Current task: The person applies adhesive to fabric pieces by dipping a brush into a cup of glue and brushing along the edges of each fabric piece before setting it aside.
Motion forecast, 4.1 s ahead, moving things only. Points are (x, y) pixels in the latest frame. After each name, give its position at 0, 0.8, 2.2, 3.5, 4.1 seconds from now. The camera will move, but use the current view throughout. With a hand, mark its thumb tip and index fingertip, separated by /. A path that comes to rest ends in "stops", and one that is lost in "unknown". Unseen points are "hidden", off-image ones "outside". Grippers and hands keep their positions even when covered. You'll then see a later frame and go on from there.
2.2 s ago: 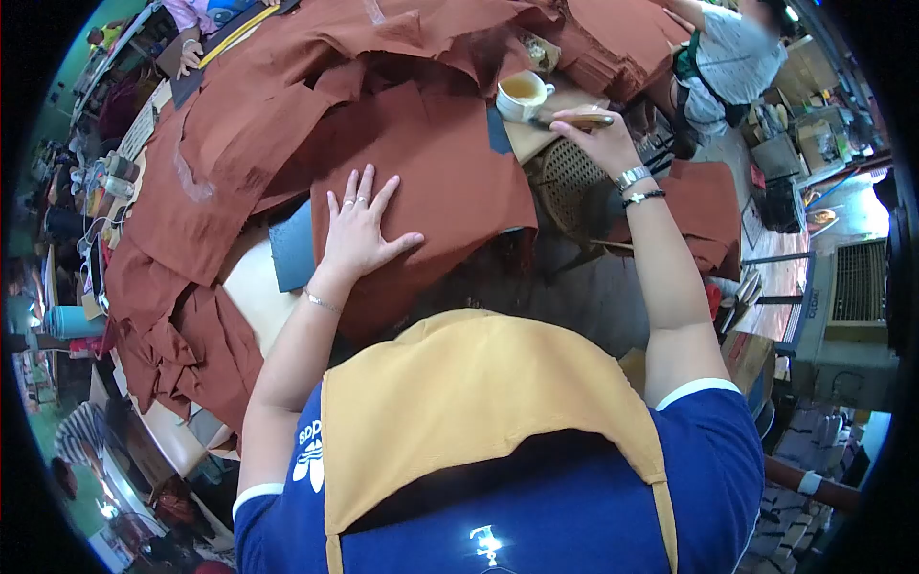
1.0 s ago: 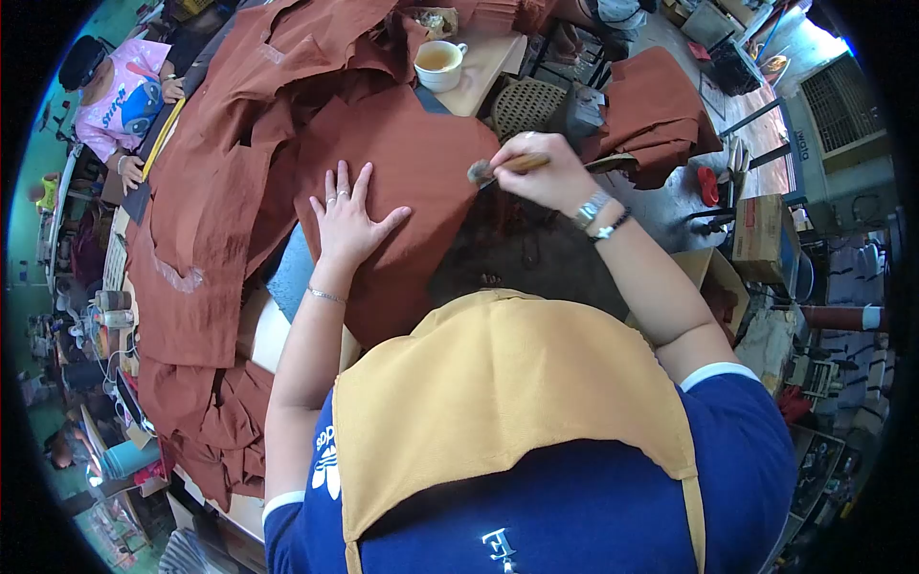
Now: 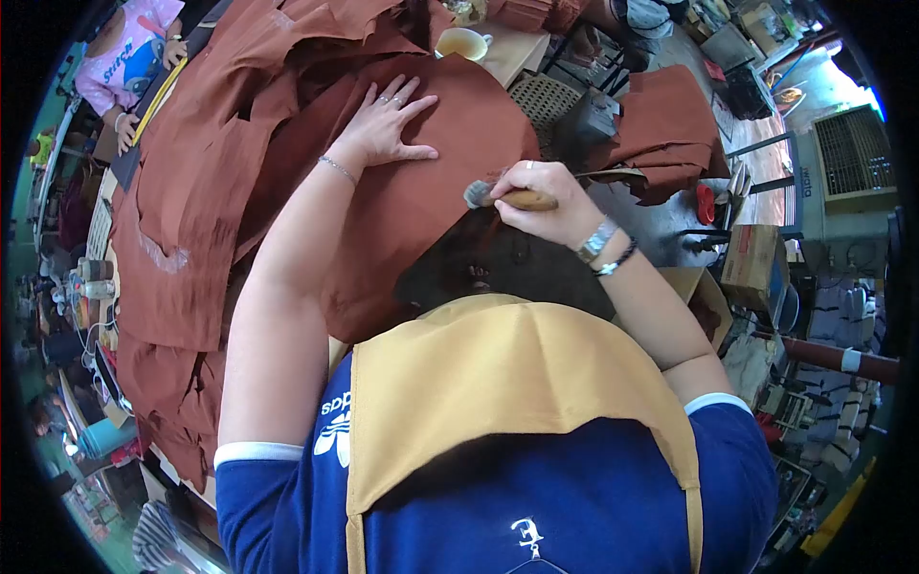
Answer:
wooden-handled glue brush: (514, 198) (530, 196) (386, 273) (395, 281) (606, 181)
rust-brown fabric piece: (431, 165) hidden hidden (388, 182) (389, 157)
right hand: (507, 201)/(505, 192) (507, 204)/(508, 193) (386, 282)/(381, 273) (386, 292)/(377, 284) (595, 182)/(592, 176)

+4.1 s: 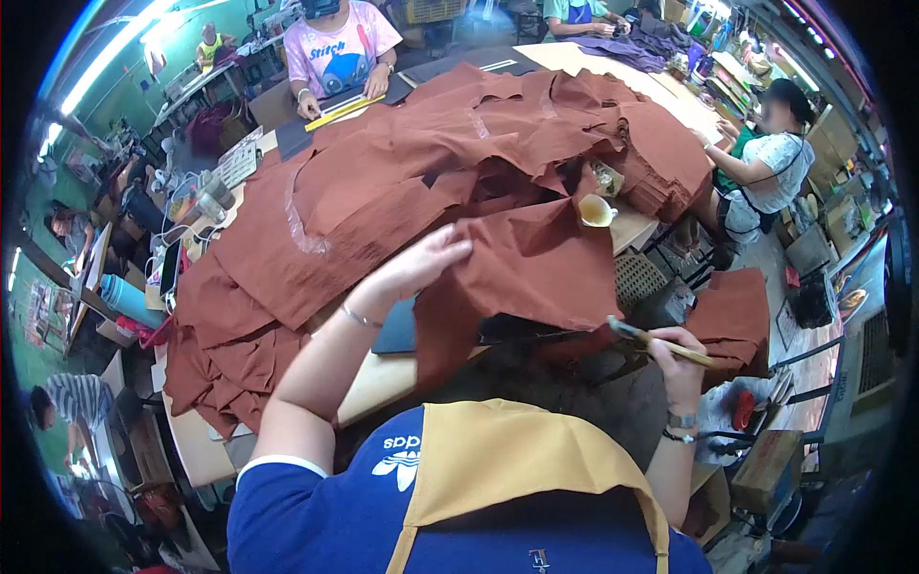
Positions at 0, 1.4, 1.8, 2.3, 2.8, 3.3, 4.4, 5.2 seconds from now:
wooden-handled glue brush: (661, 343) (676, 280) (667, 269) (675, 289) (697, 295) (844, 324) (610, 203) (633, 195)
rust-brown fabric piece: (520, 273) (330, 227) stops
rust-brown fabric piece: hidden (198, 360) (196, 337) (387, 199) (605, 253) (713, 296) (500, 293) (511, 287)
left hand: (472, 242)/(473, 230) (278, 353)/(232, 348) (152, 345)/(155, 334) (506, 159)/(514, 139) (594, 203)/(615, 191) (596, 302)/(610, 300) (473, 336)/(471, 298) (490, 328)/(487, 292)
right hand: (653, 341)/(652, 337) (664, 275)/(660, 271) (660, 260)/(651, 253) (615, 299)/(664, 270) (663, 286)/(687, 283) (819, 289)/(835, 293) (593, 205)/(586, 184) (619, 198)/(619, 198)

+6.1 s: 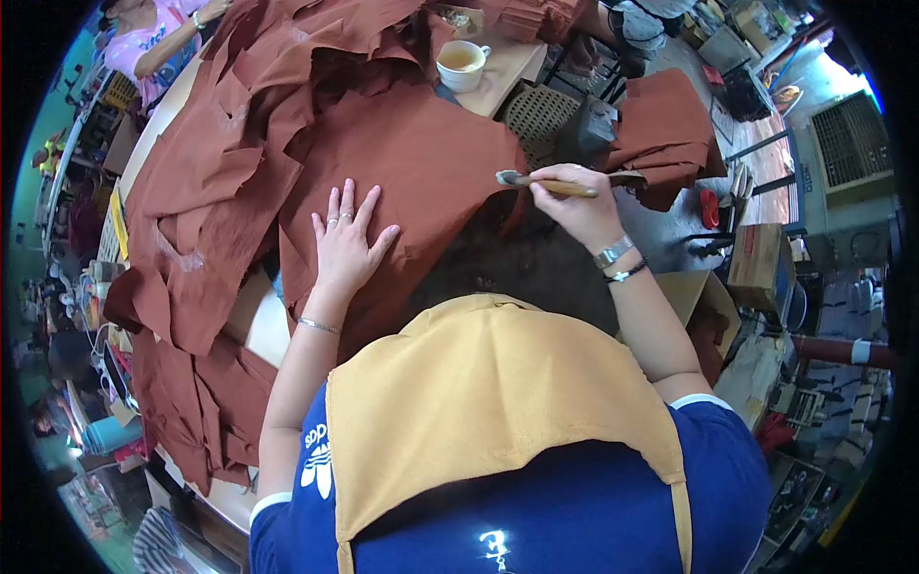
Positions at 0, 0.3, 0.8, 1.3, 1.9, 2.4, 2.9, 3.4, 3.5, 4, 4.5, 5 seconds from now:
wooden-handled glue brush: (546, 184) (569, 197) (512, 195) (563, 184) (536, 194) (513, 200) (505, 202) (457, 238) (484, 231) (428, 250) (435, 249) (426, 257)
rust-brown fabric piece: (402, 187) (406, 182) (412, 178) (417, 175) (419, 175) (420, 176) (419, 169) (427, 169) (428, 167) (431, 159) (428, 158) (420, 163)
right hand: (539, 188)/(539, 179) (552, 200)/(556, 192) (516, 196)/(517, 187) (547, 190)/(548, 183) (527, 200)/(528, 192) (510, 207)/(509, 198) (493, 211)/(492, 201) (452, 244)/(449, 233) (469, 239)/(465, 229) (432, 257)/(426, 244) (431, 258)/(423, 246) (424, 266)/(414, 256)

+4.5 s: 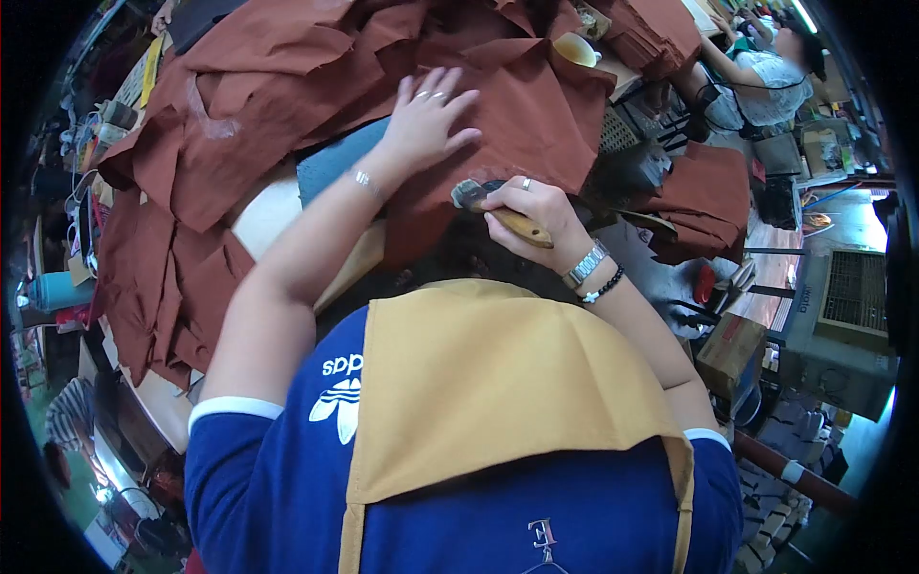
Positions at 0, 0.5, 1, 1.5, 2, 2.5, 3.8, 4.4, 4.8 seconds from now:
wooden-handled glue brush: (503, 214) (493, 218) (643, 219) (732, 222) (674, 154) (634, 110) (711, 101) (686, 16) (284, 111)
rust-brown fabric piece: (503, 126) (495, 127) (516, 120) outside (266, 84) (263, 72) stops
rust-brown fabric piece: hidden hidden hidden hidden (150, 291) (150, 291) (496, 118) (602, 131) (474, 99)
left hand: (474, 140)/(473, 94) (454, 146)/(425, 92) (467, 99)/(455, 104) unknown
right hand: (493, 221)/(492, 206) (485, 226)/(481, 212) (633, 215)/(637, 206) (729, 213)/(728, 203) (668, 152)/(665, 143) (615, 107)/(613, 98) (680, 81)/(705, 87) outside (307, 135)/(303, 124)

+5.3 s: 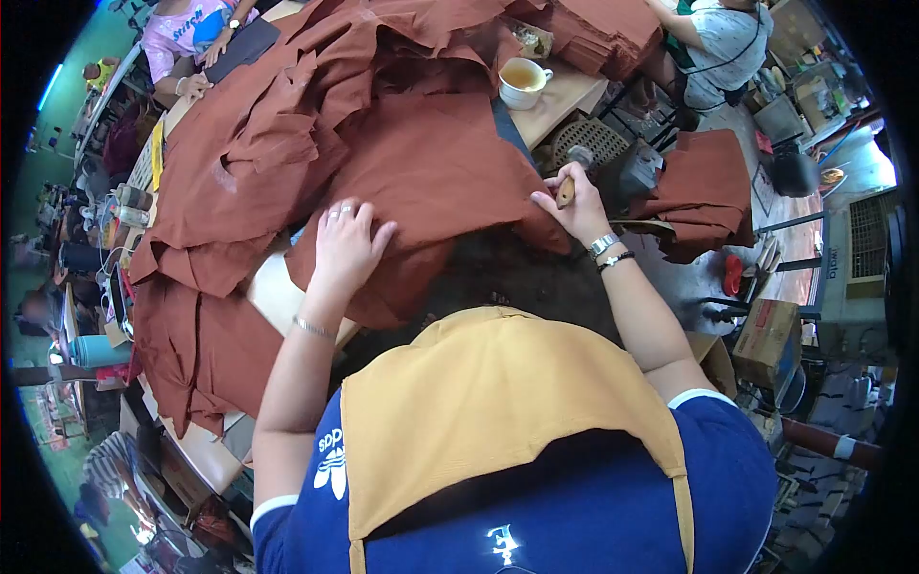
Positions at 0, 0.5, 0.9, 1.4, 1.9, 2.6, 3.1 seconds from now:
wooden-handled glue brush: (570, 179) (565, 168) (624, 137) (589, 65) (558, 54) (614, 170) (586, 209)
rust-brown fabric piece: (431, 187) (438, 182) (468, 195) (444, 191) (437, 189) stops
left hand: (394, 233)/(379, 203) (411, 207)/(394, 174) (429, 239)/(406, 199) (412, 235)/(375, 190) (409, 234)/(370, 191) unknown
right hand: (542, 188)/(562, 171) (534, 184)/(563, 171) (601, 154)/(611, 145) (574, 66)/(574, 61) (542, 54)/(548, 60) (613, 170)/(610, 160) (571, 211)/(574, 205)

